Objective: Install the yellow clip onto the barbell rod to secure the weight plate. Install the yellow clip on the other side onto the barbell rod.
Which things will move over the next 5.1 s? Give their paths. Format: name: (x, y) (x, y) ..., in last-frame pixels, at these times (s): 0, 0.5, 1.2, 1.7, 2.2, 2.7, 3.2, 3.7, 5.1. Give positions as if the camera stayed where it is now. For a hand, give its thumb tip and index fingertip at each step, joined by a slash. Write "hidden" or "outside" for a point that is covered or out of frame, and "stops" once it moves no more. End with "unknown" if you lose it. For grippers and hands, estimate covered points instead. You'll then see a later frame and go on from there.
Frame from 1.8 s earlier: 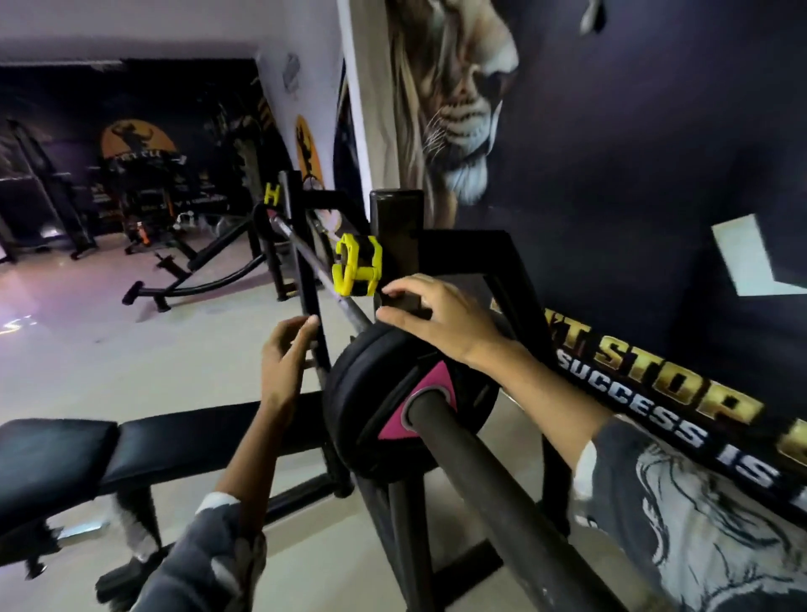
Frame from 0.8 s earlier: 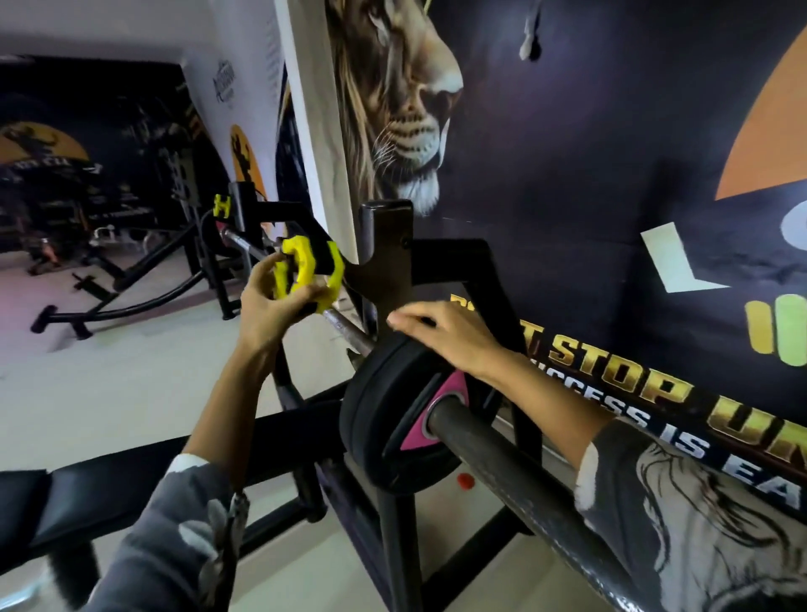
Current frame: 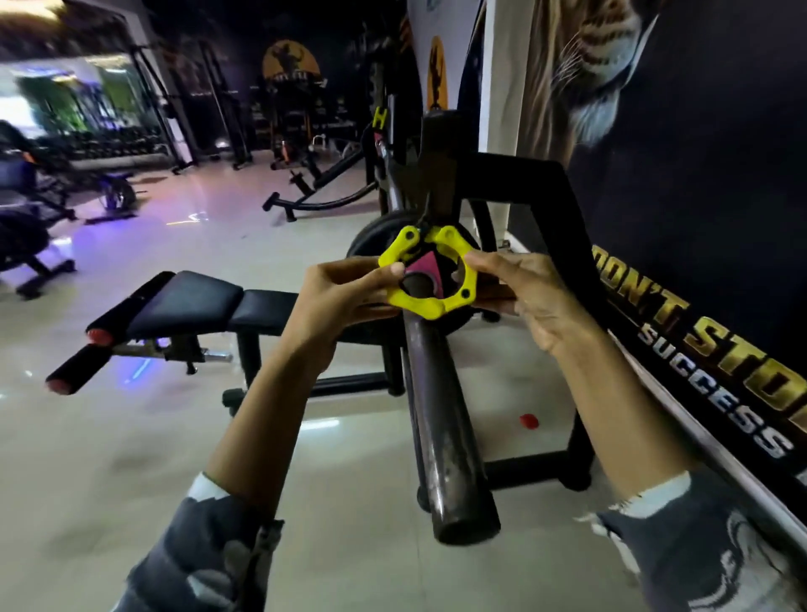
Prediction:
yellow barbell clip: (429, 270) outside (448, 419) (426, 291) (424, 289) (420, 287) (417, 290) (413, 300) hidden
left hand: (403, 275)/(403, 278) (413, 571)/(414, 523) (410, 425)/(401, 377) (398, 303)/(393, 294) (402, 250)/(392, 276) (397, 270)/(401, 304) (394, 284)/(397, 306) (409, 351)/(390, 338) outside
right hand: (464, 258)/(457, 275) (525, 563)/(503, 501) (479, 424)/(478, 385) (449, 306)/(451, 295) (444, 302)/(446, 289) (424, 286)/(437, 214) (424, 288)/(437, 216) (459, 358)/(463, 328) outside

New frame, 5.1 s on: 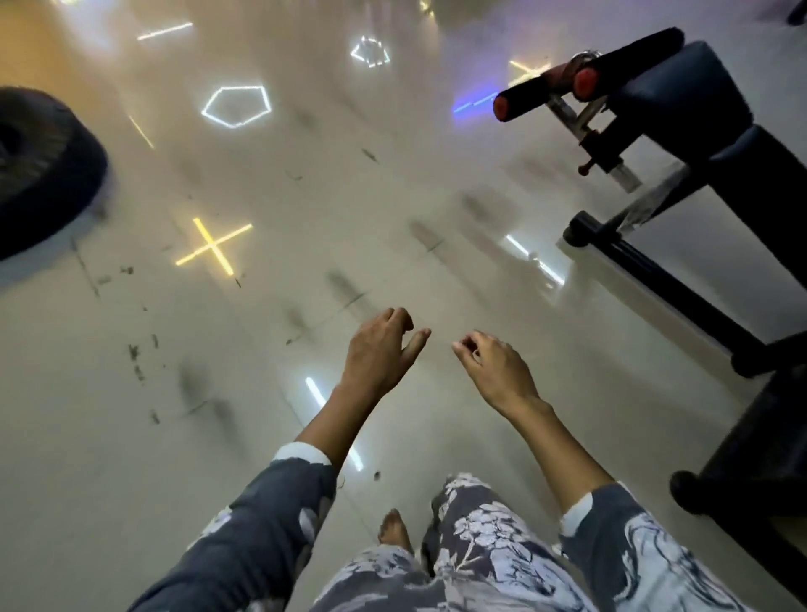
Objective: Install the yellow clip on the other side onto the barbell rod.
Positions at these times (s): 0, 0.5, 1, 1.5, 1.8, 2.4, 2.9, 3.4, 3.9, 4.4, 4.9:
left hand: (425, 328)/(406, 330) (427, 123)/(416, 127) (419, 9)/(410, 20) outside outside outside outside outside outside outside outside
right hand: (455, 342)/(463, 350) (454, 125)/(456, 137) (437, 21)/(440, 33) outside outside outside outside outside outside outside outside

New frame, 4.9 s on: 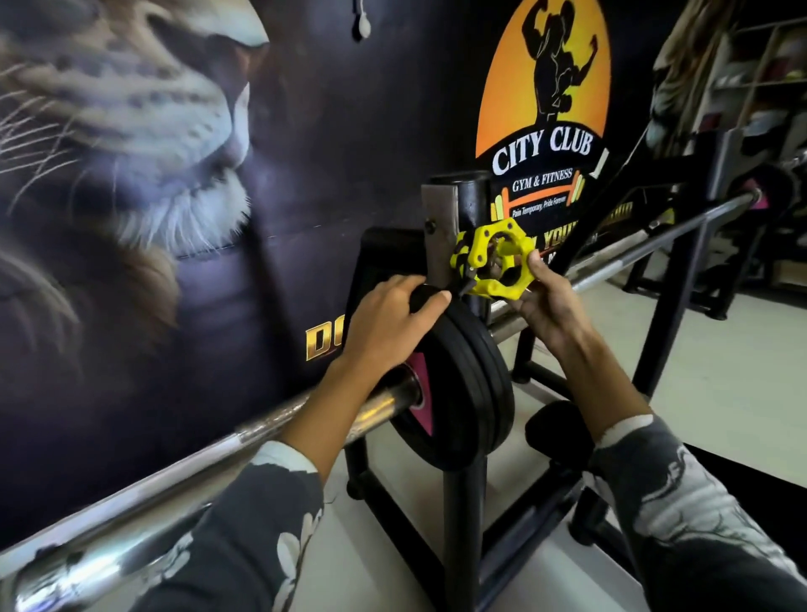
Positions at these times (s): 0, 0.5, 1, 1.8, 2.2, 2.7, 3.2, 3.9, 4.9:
yellow barbell clip: (496, 260) (564, 333) (565, 501) outside outside outside (108, 536) (374, 388) (372, 388)
left hand: (444, 292)/(427, 275) (436, 309)/(419, 287) (554, 563)/(510, 487) outside outside outside/(9, 555) (137, 510)/(179, 456) (375, 382)/(389, 331) (371, 392)/(414, 284)
right hand: (527, 253)/(503, 254) (602, 339)/(565, 325) (610, 511)/(577, 474) outside outside outside (111, 594)/(174, 555) (392, 432)/(409, 418) (430, 386)/(434, 408)

